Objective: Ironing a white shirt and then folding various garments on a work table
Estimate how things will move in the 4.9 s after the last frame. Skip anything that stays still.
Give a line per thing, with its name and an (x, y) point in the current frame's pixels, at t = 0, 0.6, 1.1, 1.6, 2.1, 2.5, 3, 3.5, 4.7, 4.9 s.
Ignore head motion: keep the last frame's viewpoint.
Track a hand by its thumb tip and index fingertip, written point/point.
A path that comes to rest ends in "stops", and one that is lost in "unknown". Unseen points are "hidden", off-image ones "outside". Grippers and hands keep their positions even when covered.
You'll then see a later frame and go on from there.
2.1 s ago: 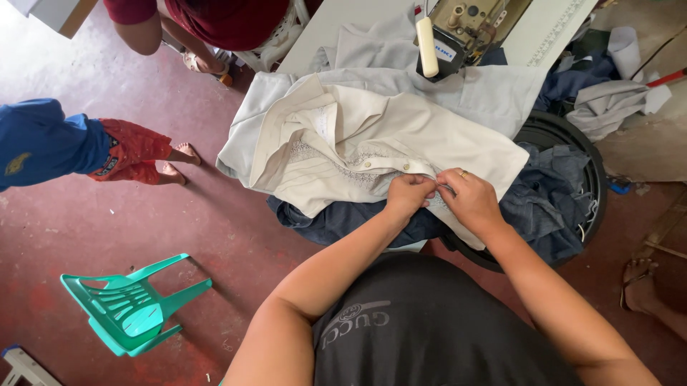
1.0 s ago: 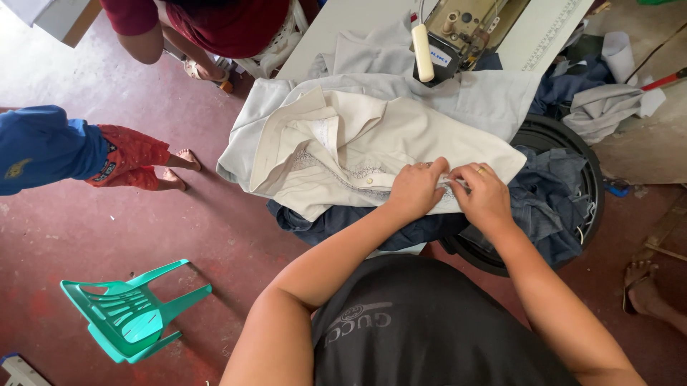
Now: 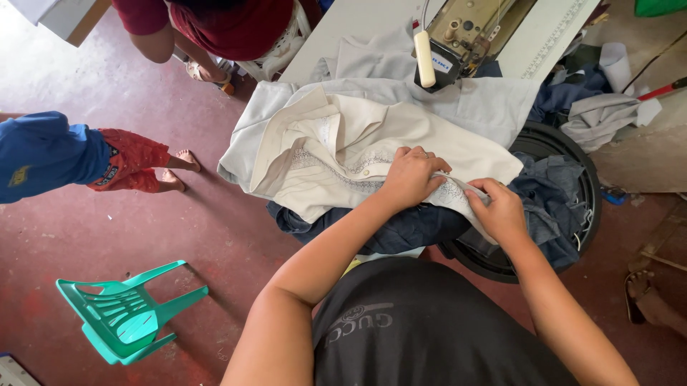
left hand: (443, 180)/(444, 171) (465, 205)/(445, 213) (446, 207)/(446, 209) (464, 207)/(452, 203) (458, 209)/(444, 202) (458, 207)/(446, 200) (456, 202)/(446, 199) (455, 201)/(447, 194) (474, 199)/(476, 198) (474, 196)/(474, 189)
right hand: (468, 193)/(470, 186) (468, 203)/(466, 193) (482, 193)/(488, 191) (468, 210)/(468, 206) (465, 206)/(468, 206) (465, 214)/(466, 208) (461, 210)/(462, 206) (463, 202)/(465, 204) (487, 202)/(489, 200) (488, 198)/(490, 198)

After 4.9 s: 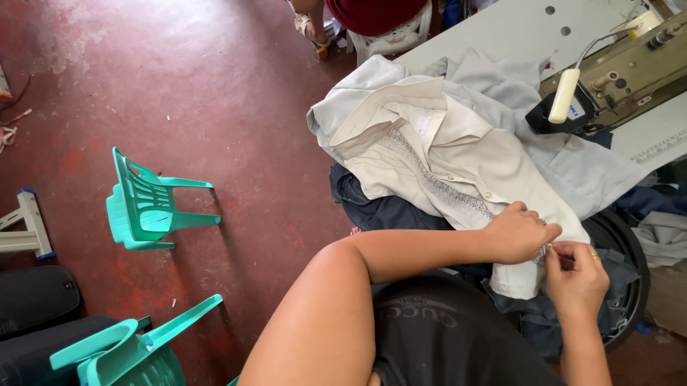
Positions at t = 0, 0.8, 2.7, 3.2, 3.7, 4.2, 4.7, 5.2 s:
white embroidered button-up shirt: (456, 169) (453, 168) (495, 184) (480, 185) (466, 186) (455, 171) (448, 163) (452, 160)
left hand: (541, 243)/(543, 237) (537, 238)/(532, 240) (412, 61)/(423, 52) unknown
right hand: (554, 251)/(557, 251) (548, 248)/(549, 248) (653, 243)/(660, 244) unknown

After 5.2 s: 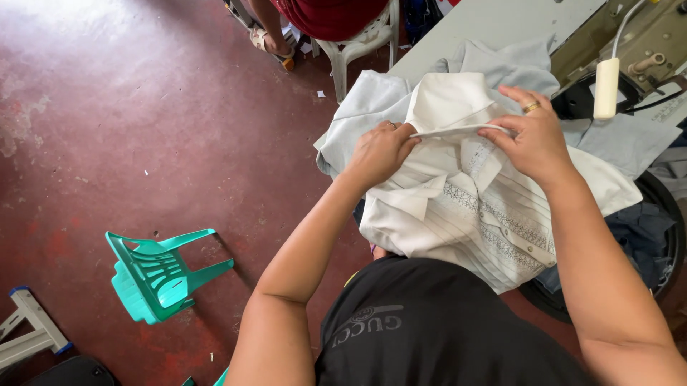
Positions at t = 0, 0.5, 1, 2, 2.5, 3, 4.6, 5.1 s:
white embroidered button-up shirt: (488, 188) (483, 185) (483, 194) (484, 190) (499, 195) (498, 198) (563, 181) (531, 191)
left hand: (416, 139)/(408, 140) (381, 168)/(373, 165) (394, 185)/(392, 176) (413, 195)/(409, 189) (381, 140)/(354, 148) (380, 118)/(387, 119) (461, 46)/(462, 23) unknown
right hand: (482, 130)/(485, 127) (461, 114)/(453, 106) (435, 149)/(413, 131) (416, 177)/(417, 147) (392, 227)/(394, 201) (663, 212)/(656, 213) unknown

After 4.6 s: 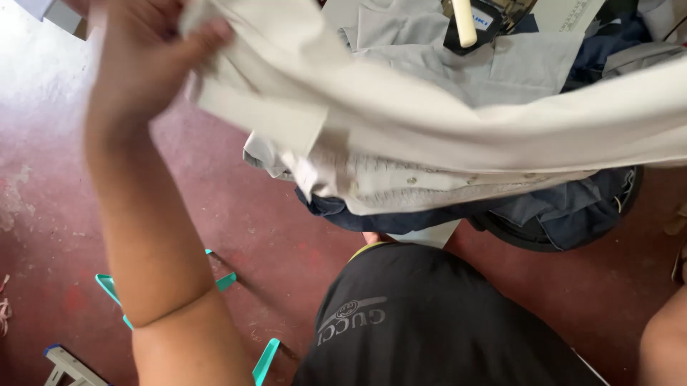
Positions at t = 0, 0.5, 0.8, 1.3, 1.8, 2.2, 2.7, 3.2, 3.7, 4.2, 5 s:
white embroidered button-up shirt: (419, 123) (416, 140) (415, 147) (413, 143) (413, 148) (406, 151) (407, 156) (406, 156) (410, 154) (405, 156) (401, 148)

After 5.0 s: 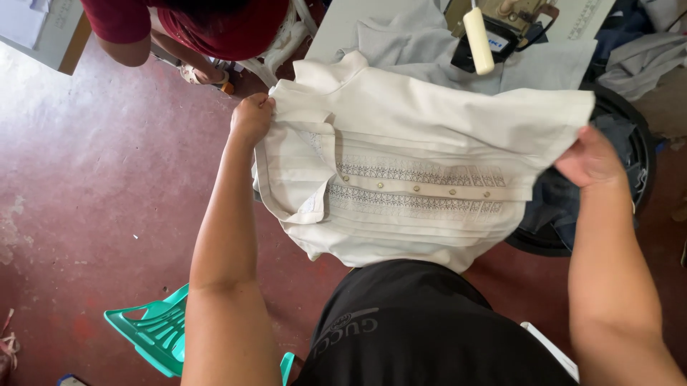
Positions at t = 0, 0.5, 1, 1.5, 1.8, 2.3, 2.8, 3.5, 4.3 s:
white embroidered button-up shirt: (408, 163) (418, 166) (387, 116) (410, 152) (404, 166) (417, 171) (412, 170) (403, 162) (412, 168)
left hand: (269, 100)/(267, 114) (259, 113)/(251, 125) (148, 111)/(133, 84) (223, 223)/(214, 195) (260, 222)/(260, 205) (267, 242)/(277, 231) (308, 192)/(289, 179) (280, 181)/(288, 185) (307, 79)/(310, 90)
right hand: (581, 128)/(552, 101) (577, 142)/(582, 107) unknown

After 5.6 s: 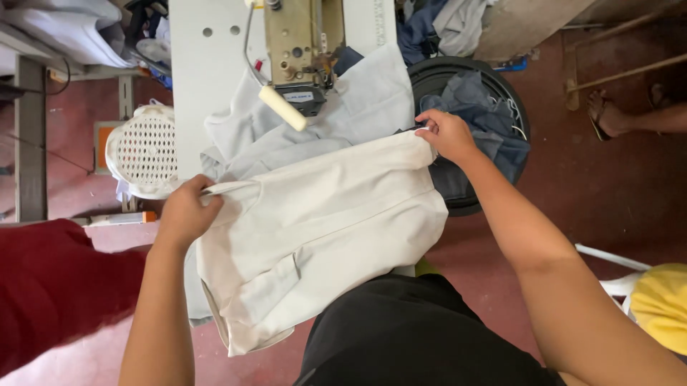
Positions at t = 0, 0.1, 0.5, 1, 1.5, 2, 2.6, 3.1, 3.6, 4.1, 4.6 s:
white embroidered button-up shirt: (317, 231) (319, 228) (333, 250) (330, 250) (328, 250) (333, 252) (318, 245) (315, 247) (323, 245) (314, 250) (325, 241)
left hand: (221, 201)/(216, 190) (214, 206)/(212, 193) (254, 341)/(247, 318) (205, 270)/(196, 272) (195, 273)/(190, 303) (192, 285)/(195, 295) (193, 282)/(183, 274) (205, 289)/(201, 292) (212, 284)/(213, 287) (256, 260)/(230, 247) (259, 249)/(230, 237)
right hand: (419, 134)/(419, 122) (425, 136)/(424, 125) (456, 216)/(453, 211) (427, 174)/(441, 184) (429, 154)/(442, 161) (434, 160)/(439, 163) (420, 148)/(432, 139) (282, 297)/(271, 290) (308, 278)/(312, 275) (338, 241)/(345, 217) (413, 196)/(412, 182)

